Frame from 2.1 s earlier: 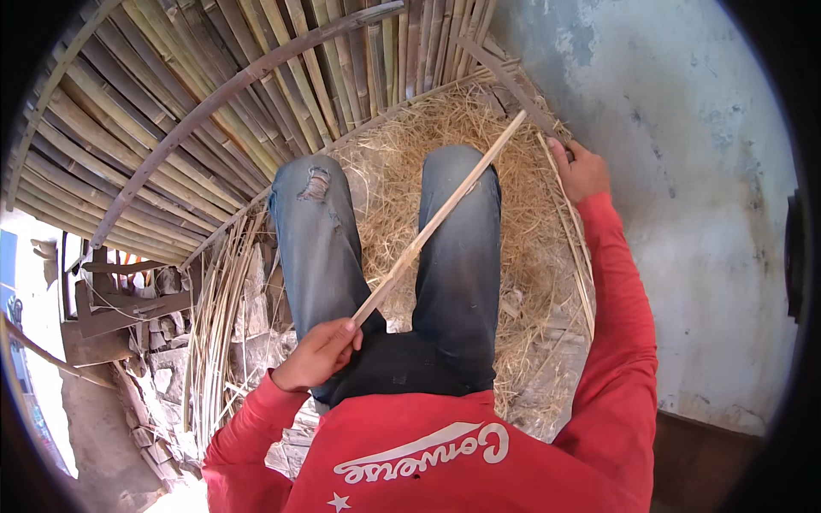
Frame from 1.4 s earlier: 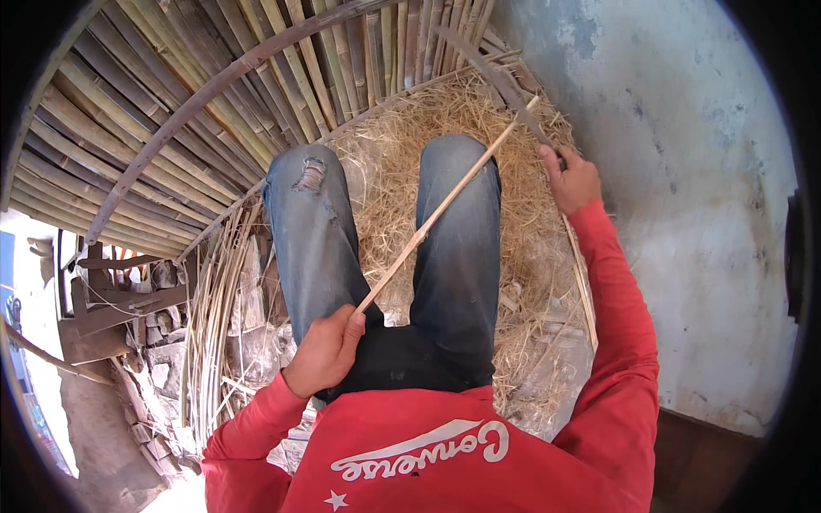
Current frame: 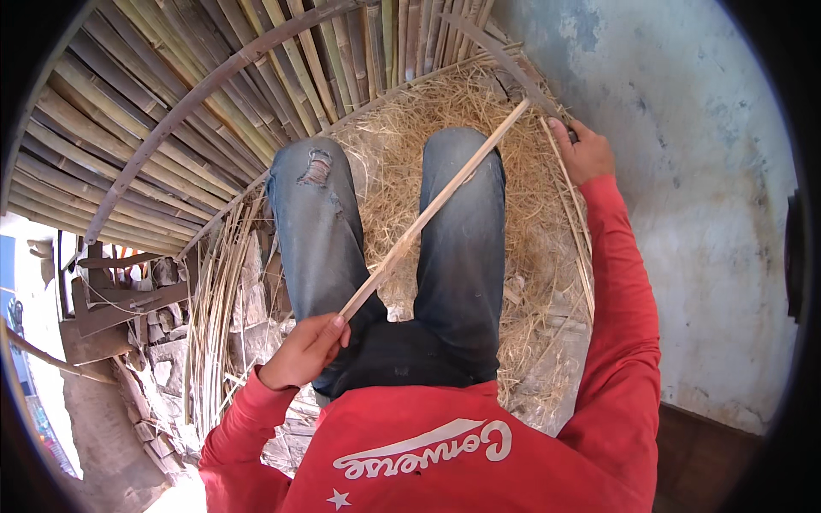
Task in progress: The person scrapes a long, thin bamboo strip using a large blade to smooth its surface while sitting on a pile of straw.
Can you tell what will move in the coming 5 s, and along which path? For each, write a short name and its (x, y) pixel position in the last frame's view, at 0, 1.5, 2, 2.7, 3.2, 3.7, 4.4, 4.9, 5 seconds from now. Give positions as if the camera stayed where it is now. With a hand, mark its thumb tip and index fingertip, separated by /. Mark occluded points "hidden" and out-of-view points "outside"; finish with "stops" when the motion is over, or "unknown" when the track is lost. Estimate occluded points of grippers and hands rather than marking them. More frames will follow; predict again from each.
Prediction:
long thin bamboo strip: (408, 239) (397, 240) (399, 243) (406, 237) (402, 244) (408, 247) (414, 251) (432, 235) (437, 238)
large machete with dark handle: (523, 81) (481, 105) (463, 126) (523, 66) (426, 163) (450, 143) (548, 102) (439, 139) (420, 178)
left hand: (338, 316)/(342, 347) (329, 323)/(326, 354) (335, 326)/(326, 343) (336, 327)/(330, 347) (337, 330)/(329, 344) (343, 327)/(331, 335) (348, 329)/(341, 349) (389, 279)/(388, 323) (400, 277)/(395, 319)
right hand: (543, 126)/(561, 134) (518, 141)/(540, 151) (509, 157)/(535, 160) (540, 113)/(556, 130) (484, 193)/(512, 180) (503, 183)/(523, 181) (564, 158)/(555, 185) (504, 199)/(509, 206) (481, 217)/(502, 212)

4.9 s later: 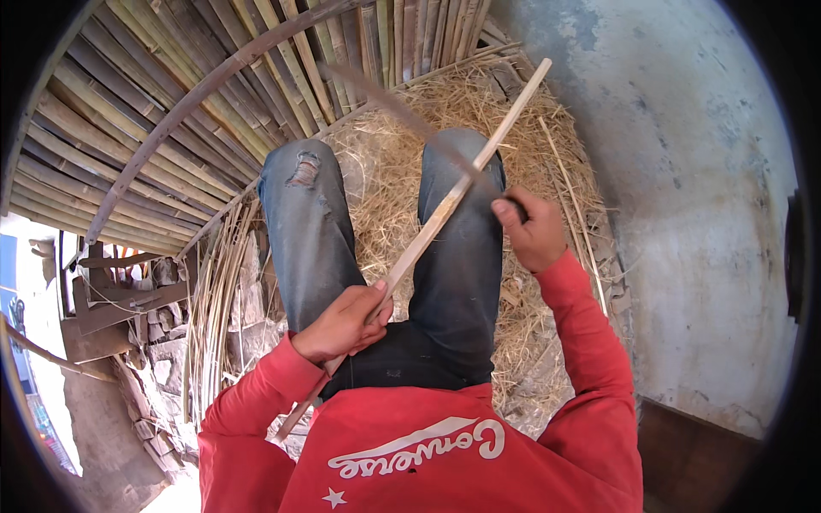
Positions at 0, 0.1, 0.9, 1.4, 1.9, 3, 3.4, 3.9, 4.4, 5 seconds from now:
long thin bamboo strip: (426, 236) (431, 239) (421, 236) (421, 241) (421, 258) (416, 230) (408, 255) (424, 237) (421, 247) (407, 244)
large machete with dark handle: (434, 139) (415, 178) (400, 190) (462, 125) (532, 80) (433, 150) (444, 143) (458, 136) (423, 193) (537, 90)
left hand: (381, 279)/(380, 323) (393, 277)/(387, 320) (391, 270)/(380, 310) (384, 281)/(370, 321) (360, 312)/(344, 351) (365, 284)/(363, 310) (378, 279)/(377, 305) (387, 278)/(386, 306) (376, 296)/(372, 324) (356, 303)/(348, 331)
right hand: (499, 199)/(505, 207) (476, 218)/(498, 213) (466, 214)/(496, 202) (500, 186)/(525, 184) (542, 151)/(559, 161) (495, 204)/(512, 210) unknown

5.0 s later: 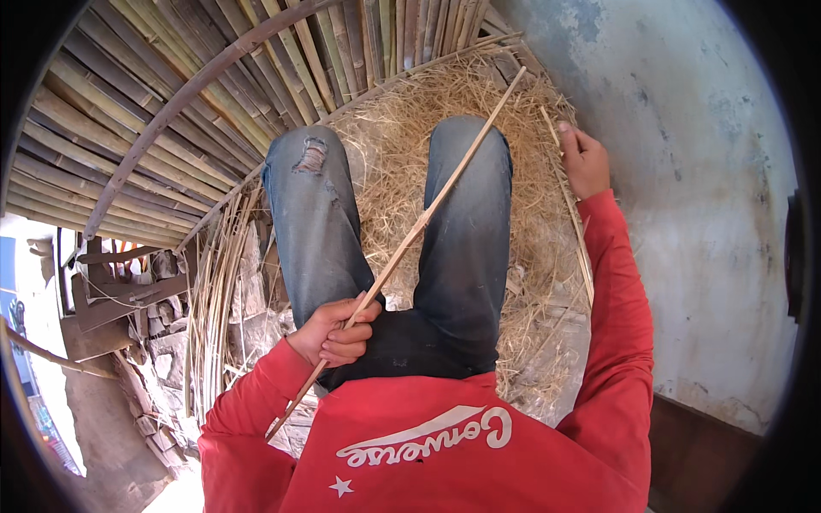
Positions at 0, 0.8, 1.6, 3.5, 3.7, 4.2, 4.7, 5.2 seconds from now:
long thin bamboo strip: (414, 231) (421, 225) (417, 217) (419, 235) (402, 226) (398, 221) (390, 201) (392, 200)
large machete with dark handle: (544, 80) (450, 108) (489, 73) (536, 79) (543, 82) (550, 123) (513, 132) (490, 131)
left hand: (363, 291)/(355, 319) (373, 277)/(372, 312) (380, 284)/(371, 305) (360, 308)/(351, 327) (357, 298)/(349, 315) (366, 259)/(349, 262) (370, 225)/(347, 225) (384, 218)/(363, 219)
right hand: (563, 123)/(564, 146) (502, 158)/(525, 162) (526, 126)/(538, 132) (551, 127)/(565, 133) (561, 134)/(557, 157) (562, 167)/(550, 177) (532, 187)/(524, 212) (516, 175)/(511, 202)

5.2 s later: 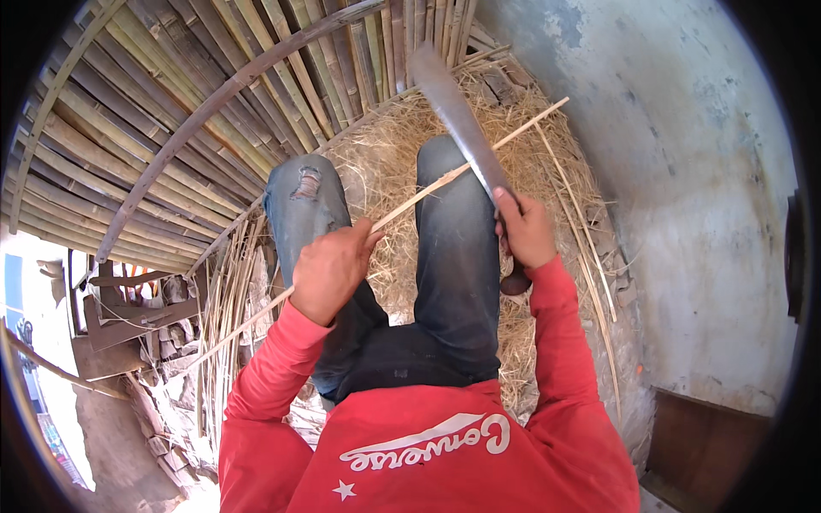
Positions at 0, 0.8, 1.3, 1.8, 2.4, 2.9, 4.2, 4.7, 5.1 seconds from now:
long thin bamboo strip: (385, 221) (389, 222) (382, 231) (389, 222) (395, 216) (406, 216) (404, 217) (418, 210) (425, 215)
large machete with dark handle: (475, 147) (474, 154) (475, 154) (481, 153) (517, 137) (466, 166) (505, 163) (446, 190) (468, 179)
left hand: (378, 237)/(359, 240) (383, 243)/(365, 210) (245, 331)/(237, 331) (265, 312)/(253, 321) (274, 304)/(261, 314) (299, 296)/(285, 309) (272, 326)/(265, 316) (316, 287)/(307, 279) (333, 293)/(323, 281)
right hand: (502, 187)/(500, 214) (495, 200)/(495, 230) (502, 196)/(500, 225) (508, 199)/(505, 226) (530, 182)/(524, 209) (500, 215)/(500, 245) (527, 212)/(522, 239) (479, 234)/(481, 260) (496, 227)/(493, 256)

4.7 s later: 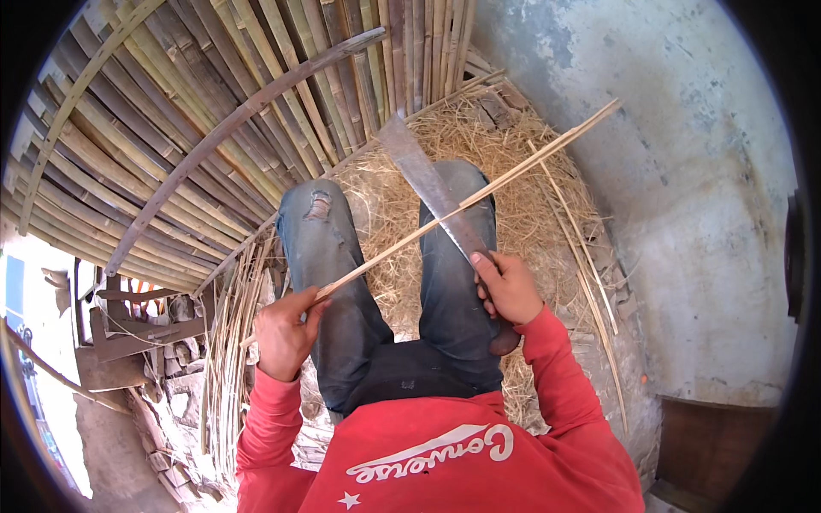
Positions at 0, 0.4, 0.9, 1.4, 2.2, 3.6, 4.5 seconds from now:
long thin bamboo strip: (421, 231) (427, 236) (426, 237) (425, 240) (447, 244) (364, 291) (369, 288)
large machete with dark handle: (446, 212) (467, 201) (462, 196) (435, 220) (527, 179) (450, 196) (405, 164)
left hand: (326, 304)/(317, 296) (342, 309)/(333, 299) (344, 304)/(332, 302) (377, 290)/(362, 293) (419, 298)/(423, 275) (320, 315)/(323, 289) (350, 304)/(338, 284)
right hand: (478, 252)/(481, 277) (493, 245)/(491, 273) (489, 245)/(490, 270) (465, 264)/(465, 292) (473, 249)/(481, 238) (504, 269)/(489, 246) (422, 245)/(434, 229)

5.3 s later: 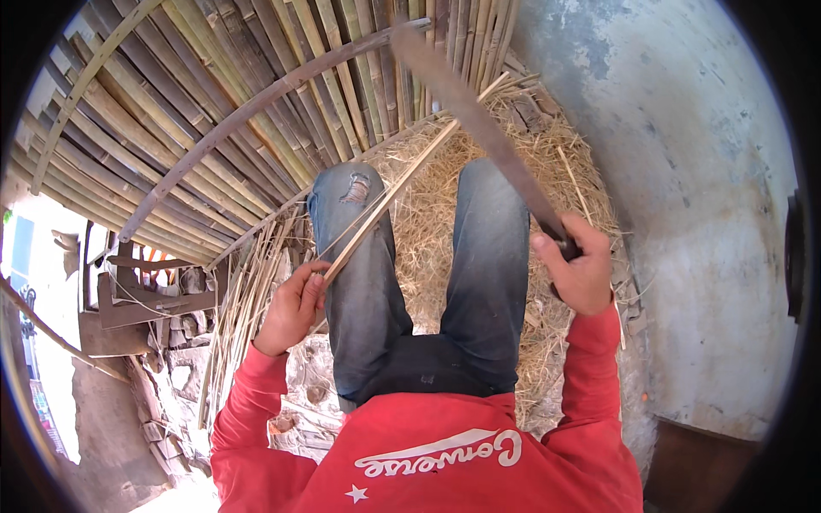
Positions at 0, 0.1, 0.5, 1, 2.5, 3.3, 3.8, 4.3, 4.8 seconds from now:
long thin bamboo strip: (378, 213) (385, 215) (391, 218) (400, 222) (405, 212) (413, 196) (398, 189) (350, 143) (394, 197)
large machete with dark handle: (500, 154) (536, 236) (485, 256) (505, 196) (490, 164) (444, 220) (561, 105) (555, 107) (432, 207)
left hand: (324, 279)/(326, 264) (321, 280)/(314, 250) (323, 281)/(302, 240) (324, 295)/(307, 251) (320, 305)/(321, 288) (317, 300)/(320, 288) (304, 300)/(314, 295) (282, 251)/(293, 262) (306, 301)/(315, 300)
right hand: (534, 240)/(541, 225) (545, 255)/(553, 244) (546, 288)/(562, 268) (545, 237)/(563, 223) (526, 208)/(548, 222) (490, 240)/(522, 235) (579, 146)/(588, 181) (570, 150)/(575, 190) (475, 244)/(503, 249)

